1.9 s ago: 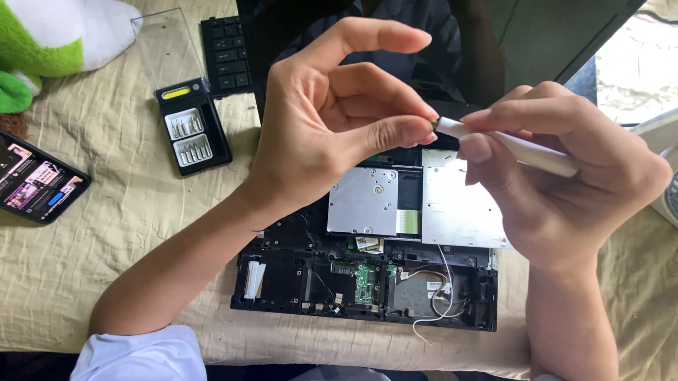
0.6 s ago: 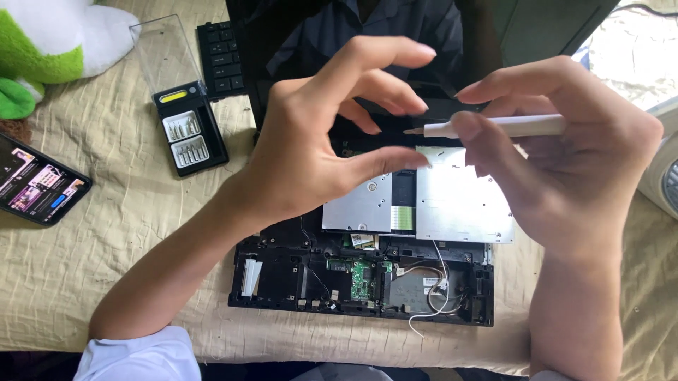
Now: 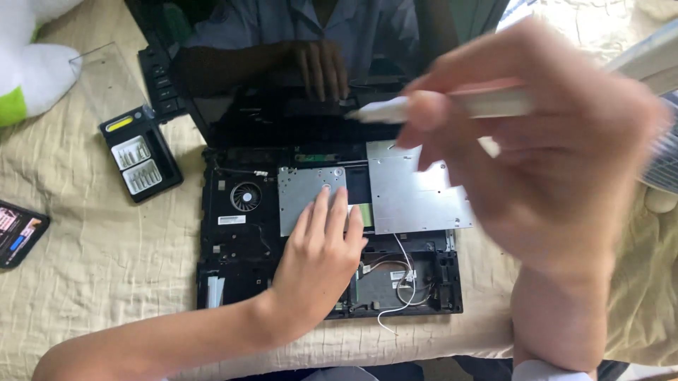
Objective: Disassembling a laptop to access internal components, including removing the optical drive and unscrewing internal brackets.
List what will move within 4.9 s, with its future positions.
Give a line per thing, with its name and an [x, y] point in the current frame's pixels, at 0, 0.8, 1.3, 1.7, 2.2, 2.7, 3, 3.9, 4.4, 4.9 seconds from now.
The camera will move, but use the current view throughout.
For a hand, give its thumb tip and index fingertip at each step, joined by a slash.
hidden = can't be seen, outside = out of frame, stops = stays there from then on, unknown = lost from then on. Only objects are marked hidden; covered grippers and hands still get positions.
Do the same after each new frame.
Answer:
white precision screwdriver: [450, 105] [403, 129] [379, 110] [450, 142] [459, 140] [457, 145] [458, 144] [457, 143] [454, 148] [453, 152]
right hand: [365, 119]/[402, 106] [377, 138]/[382, 134] [379, 107]/[370, 104] [459, 140]/[460, 165] [476, 136]/[481, 161] [472, 139]/[468, 162] [477, 139]/[487, 157] [471, 135]/[484, 156] [484, 143]/[491, 149] [478, 150]/[446, 152]

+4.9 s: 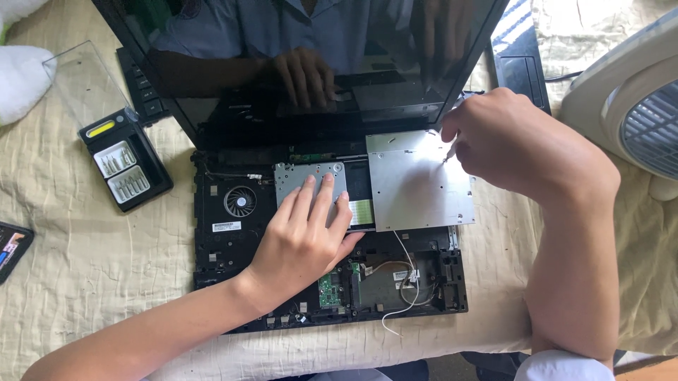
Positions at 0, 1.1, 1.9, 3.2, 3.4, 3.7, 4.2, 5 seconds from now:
white precision screwdriver: [454, 146] [343, 151] hidden hidden hidden [340, 164] [340, 154] [342, 167]
silver optical drive: [372, 188] [365, 190] [359, 191] [365, 197] [365, 197] [364, 194] [365, 194] [369, 208]
left hand: [364, 231]/[343, 200] [361, 233]/[337, 195] [357, 230]/[332, 196] [357, 239]/[336, 205] [333, 230]/[338, 203] [323, 225]/[339, 206] [313, 243]/[324, 169] [311, 258]/[313, 203]
right hand: [481, 143]/[447, 145] [326, 160]/[335, 156] [313, 154]/[308, 135] [325, 161]/[319, 142] [328, 165]/[338, 155] [334, 170]/[335, 157] [332, 159]/[331, 158] [337, 178]/[341, 166]

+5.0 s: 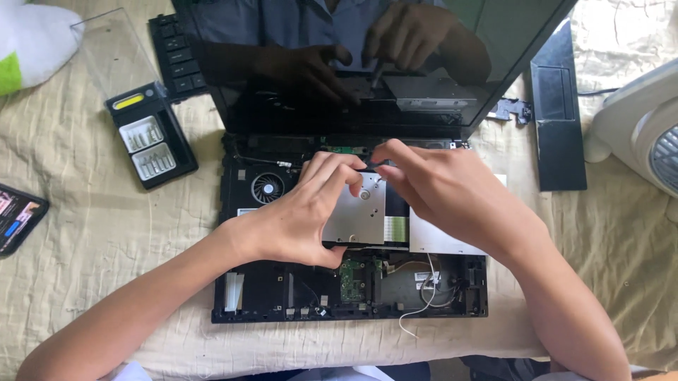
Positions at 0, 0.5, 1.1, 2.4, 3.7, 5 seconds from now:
white precision screwdriver: [388, 166] [386, 168] [386, 179] [408, 182] [473, 124] hidden
left hand: [341, 255]/[352, 200] [345, 254]/[359, 199] [358, 254]/[364, 182] [364, 269]/[363, 203] [371, 262]/[373, 205] [353, 235]/[378, 204]
right hand: [382, 177]/[386, 165] [381, 177]/[382, 162] [389, 178]/[377, 160] [400, 192]/[389, 174] [453, 125]/[451, 106] [362, 258]/[374, 253]

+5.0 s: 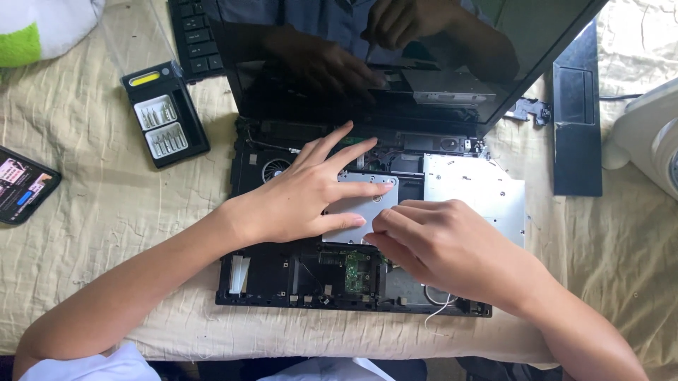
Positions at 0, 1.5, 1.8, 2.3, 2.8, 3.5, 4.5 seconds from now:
right hand: [371, 244]/[384, 240] [371, 248]/[354, 246] [359, 231]/[369, 221] [366, 241]/[366, 238] [382, 256]/[356, 255] [356, 253]/[372, 241] [368, 250]/[357, 240]

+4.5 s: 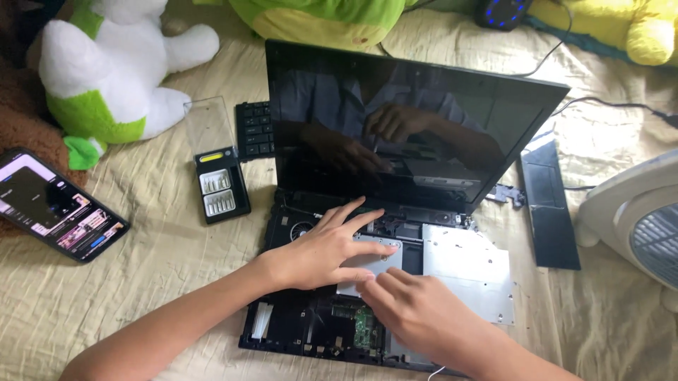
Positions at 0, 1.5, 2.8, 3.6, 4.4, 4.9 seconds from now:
silver optical drive: [422, 267] [425, 268] [421, 257] [425, 269] [435, 268] [435, 267]
left hand: [370, 276]/[392, 254] [371, 277]/[392, 252] [369, 279]/[386, 256] [391, 294]/[377, 285] [462, 200]/[466, 197] [466, 205]/[464, 201]
right hand: [375, 300]/[366, 290] [375, 299]/[361, 281] [385, 291]/[374, 278] [383, 238]/[384, 259] [374, 257]/[375, 262] [373, 256]/[375, 263]

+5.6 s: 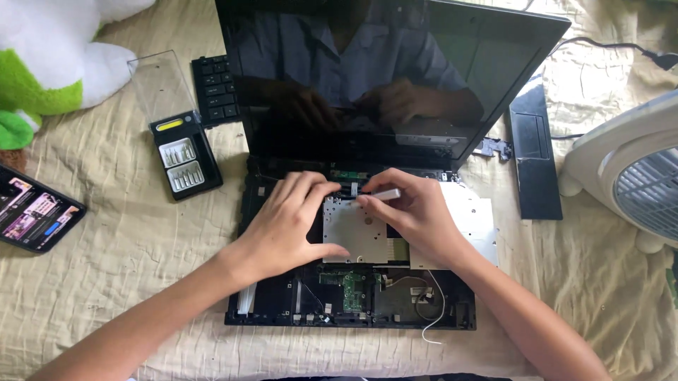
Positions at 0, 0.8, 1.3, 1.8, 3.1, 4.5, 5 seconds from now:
white precision screwdriver: [378, 197] [346, 178] [343, 176] hidden [377, 167] [373, 237] [372, 237]
silver optical drive: [408, 230] [402, 224] [400, 222] [398, 220] [396, 227] [413, 226] [415, 227]
left hand: [350, 254]/[336, 188] [343, 250]/[322, 203] [346, 248]/[323, 203] [342, 248]/[321, 201] [344, 249]/[321, 198] [341, 195]/[326, 195] [346, 195]/[331, 190]
right hand: [359, 202]/[364, 197] [330, 177]/[333, 179] [334, 181]/[332, 172] [323, 180]/[303, 155] [368, 178]/[367, 163] [370, 233]/[359, 218] [370, 235]/[358, 217]

